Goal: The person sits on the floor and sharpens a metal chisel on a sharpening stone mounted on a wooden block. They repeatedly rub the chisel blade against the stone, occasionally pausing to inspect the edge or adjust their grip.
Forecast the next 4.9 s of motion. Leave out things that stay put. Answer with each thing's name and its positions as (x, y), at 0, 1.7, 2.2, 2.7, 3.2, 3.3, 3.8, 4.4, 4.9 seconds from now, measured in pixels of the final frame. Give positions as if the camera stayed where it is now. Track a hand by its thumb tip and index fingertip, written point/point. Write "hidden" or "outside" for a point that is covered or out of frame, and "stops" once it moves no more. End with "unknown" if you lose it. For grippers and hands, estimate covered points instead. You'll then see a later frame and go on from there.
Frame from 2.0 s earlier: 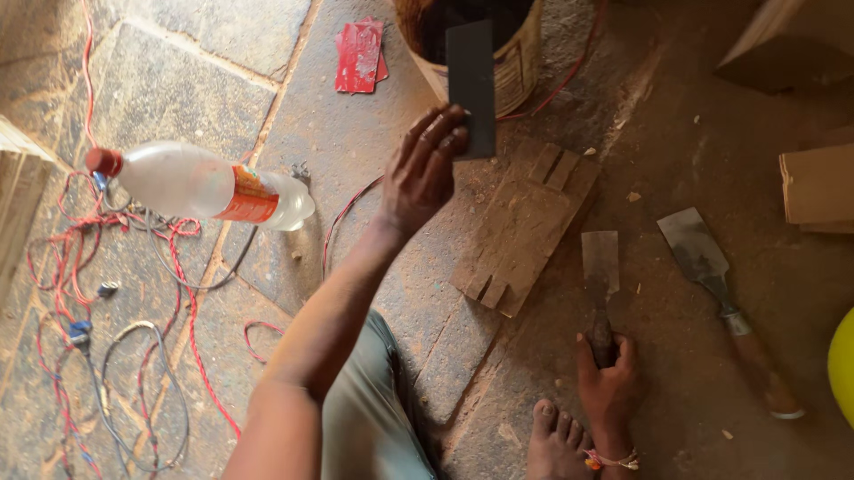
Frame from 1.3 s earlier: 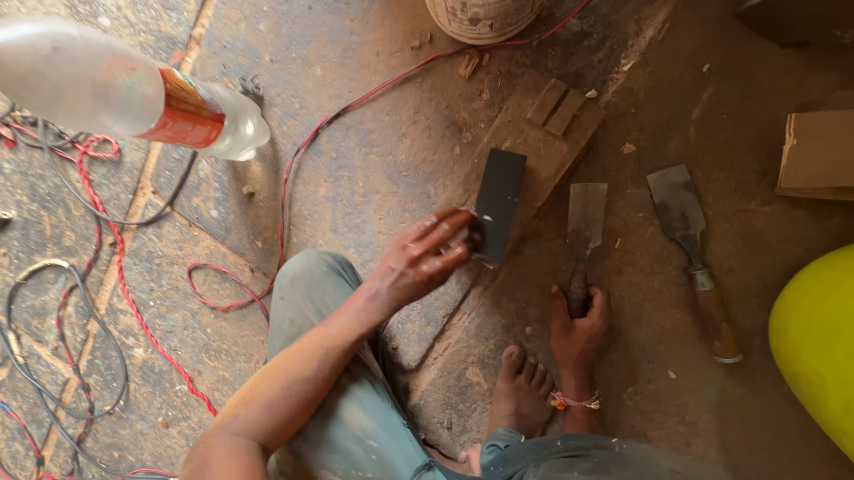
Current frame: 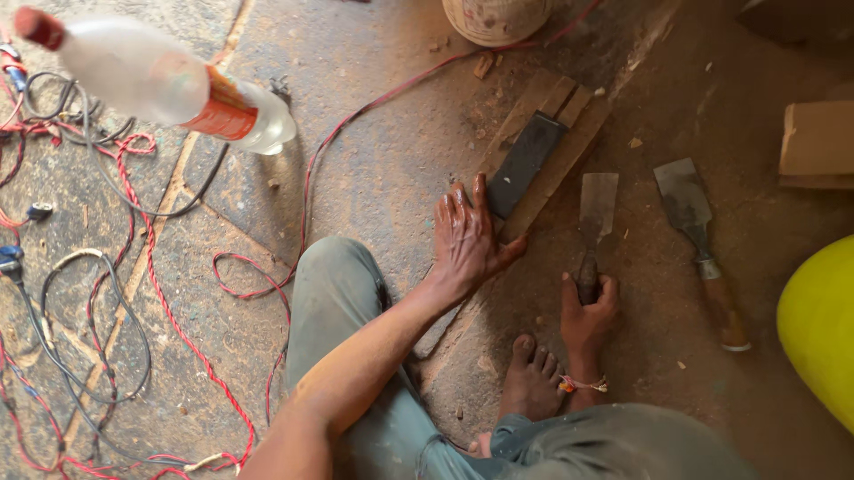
metal chisel with dark handle: (591, 244) (583, 258) (614, 266) (689, 286) outside (627, 455) (561, 362) (497, 340) (496, 356)
grooved wooden block: (531, 163) (453, 226) (453, 226) (453, 226) (453, 226) (453, 226) (465, 231) (433, 286) (421, 305)
left hand: (527, 241)/(474, 174) (450, 56)/(462, 52) (435, 198)/(436, 167) (280, 264)/(278, 203) unknown
right hand: (566, 275)/(588, 281) (556, 289)/(578, 293) (589, 298)/(608, 298) (678, 363)/(730, 334) outside/(603, 464) outside/(602, 446) (572, 407)/(539, 372) (510, 384)/(490, 364) (524, 403)/(484, 390)

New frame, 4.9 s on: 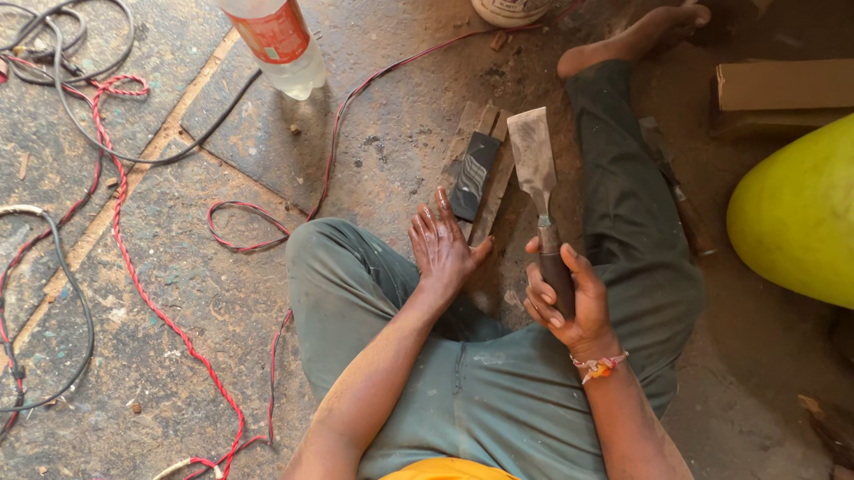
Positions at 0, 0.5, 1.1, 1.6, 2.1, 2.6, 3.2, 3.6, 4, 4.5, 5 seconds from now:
metal chisel with dark handle: (544, 213) (503, 244) (485, 279) (494, 296) (498, 303) (504, 306) (507, 293) (494, 299) (524, 232) (534, 225) (537, 218)
grooved wooden block: (474, 183) (463, 212) stops
left hand: (491, 241)/(433, 187) (484, 238)/(445, 194) (527, 276)/(520, 267) (538, 283)/(522, 277) (538, 301)/(523, 296) (552, 294)/(513, 294) (553, 291)/(514, 289) (543, 293)/(545, 276) (572, 227)/(539, 229) (570, 229)/(577, 205) (553, 232)/(542, 224)
right hand: (571, 247)/(532, 250) (517, 280)/(528, 261) (505, 303)/(515, 285) (514, 322)/(523, 306) (514, 333)/(526, 318) (521, 337)/(532, 320) (524, 327)/(537, 314) (519, 332)/(526, 320) (533, 267)/(542, 259) (547, 263)/(556, 250) (553, 257)/(561, 241)

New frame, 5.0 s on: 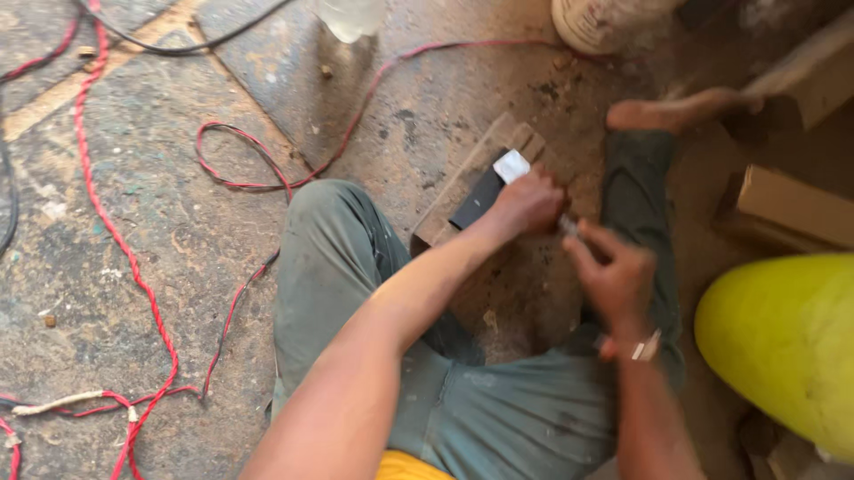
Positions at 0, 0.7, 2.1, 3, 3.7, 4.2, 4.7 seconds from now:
metal chisel with dark handle: (551, 211) (490, 285) (545, 206) (531, 236) (542, 210) (543, 200) (545, 202)
left hand: (553, 229)/(546, 218) (497, 285)/(493, 273) (540, 227)/(537, 215) (526, 253)/(523, 241) (539, 225)/(535, 214) stops
right hand: (563, 248)/(573, 236) (511, 311)/(522, 299) (546, 236)/(556, 226) (543, 271)/(550, 264) (550, 232)/(561, 223) (548, 235)/(555, 234) (551, 239)/(560, 232)

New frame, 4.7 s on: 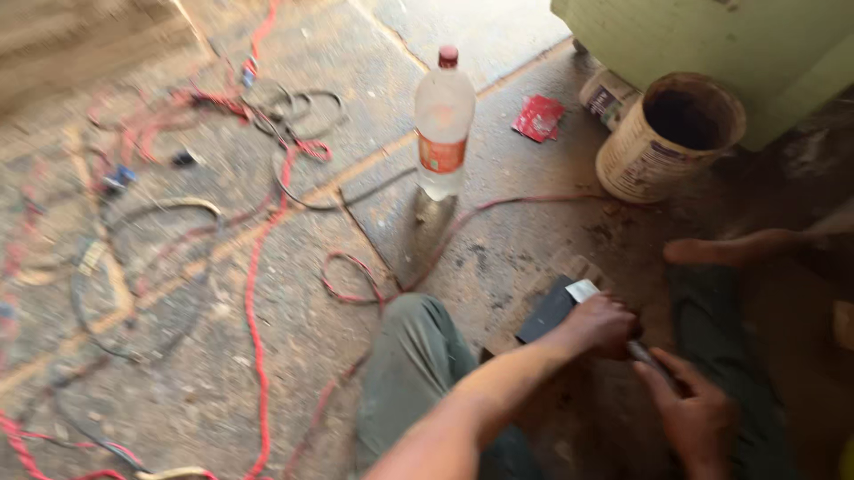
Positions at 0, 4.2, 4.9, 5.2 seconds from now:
metal chisel with dark handle: (624, 337) (576, 335) (560, 340) (553, 345)
left hand: (615, 357)/(613, 345) (530, 305)/(521, 284) (510, 286)/(506, 278) (503, 286)/(505, 281)
right hand: (636, 376)/(645, 369) (601, 357)/(614, 349) (592, 364)/(606, 357) (576, 379)/(594, 368)

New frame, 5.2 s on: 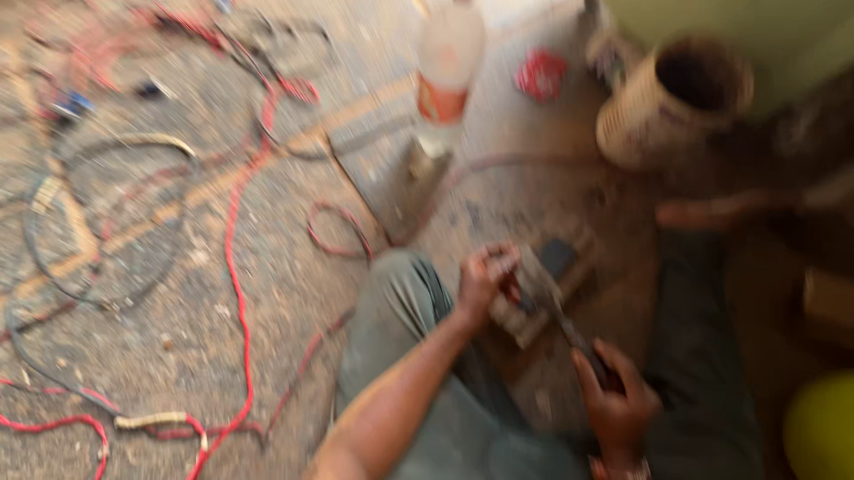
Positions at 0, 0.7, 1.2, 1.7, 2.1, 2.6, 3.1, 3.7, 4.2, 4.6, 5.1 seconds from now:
metal chisel with dark handle: (562, 320) (563, 327) (564, 348) (590, 331) (594, 332) (613, 315) (607, 316) (615, 305) (617, 292) (602, 307) (595, 310)
left hand: (514, 257)/(514, 252) (514, 261)/(527, 258) (559, 325)/(550, 326) (545, 296)/(533, 285) (642, 351)/(611, 333) (646, 322)/(623, 314) (637, 326)/(617, 315) (648, 306)/(611, 302) (650, 290)/(616, 296) (628, 306)/(598, 310) (622, 320)/(591, 316)
right hand: (583, 355)/(602, 344) (583, 372)/(589, 354) (594, 385)/(555, 380) (609, 382)/(607, 358) (608, 370)/(625, 358) (629, 345)/(638, 339) (625, 345)/(630, 343) (625, 335)/(633, 332) (634, 321)/(642, 313) (624, 339)/(632, 329) (611, 340)/(620, 337)

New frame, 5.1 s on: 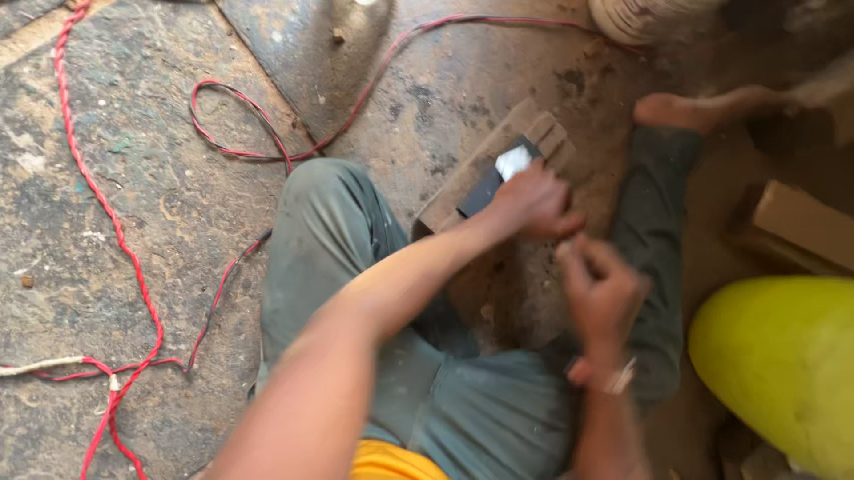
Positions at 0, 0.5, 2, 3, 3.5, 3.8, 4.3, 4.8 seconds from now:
metal chisel with dark handle: (554, 213) (543, 217) (519, 261) (507, 271) (493, 285) (576, 209) (580, 214) (584, 215)
left hand: (578, 223)/(547, 216) (566, 226)/(533, 221) (551, 262)/(518, 247) (556, 269)/(534, 243) (533, 291)/(532, 273) (601, 218)/(636, 205) (604, 232)/(639, 222) (630, 221)/(581, 227)
right hand: (567, 250)/(576, 246) (552, 258)/(565, 249) (534, 291)/(546, 287) (530, 302)/(543, 298) (519, 318)/(525, 313) (580, 246)/(588, 250) (587, 252)/(593, 250) (590, 248)/(603, 240)

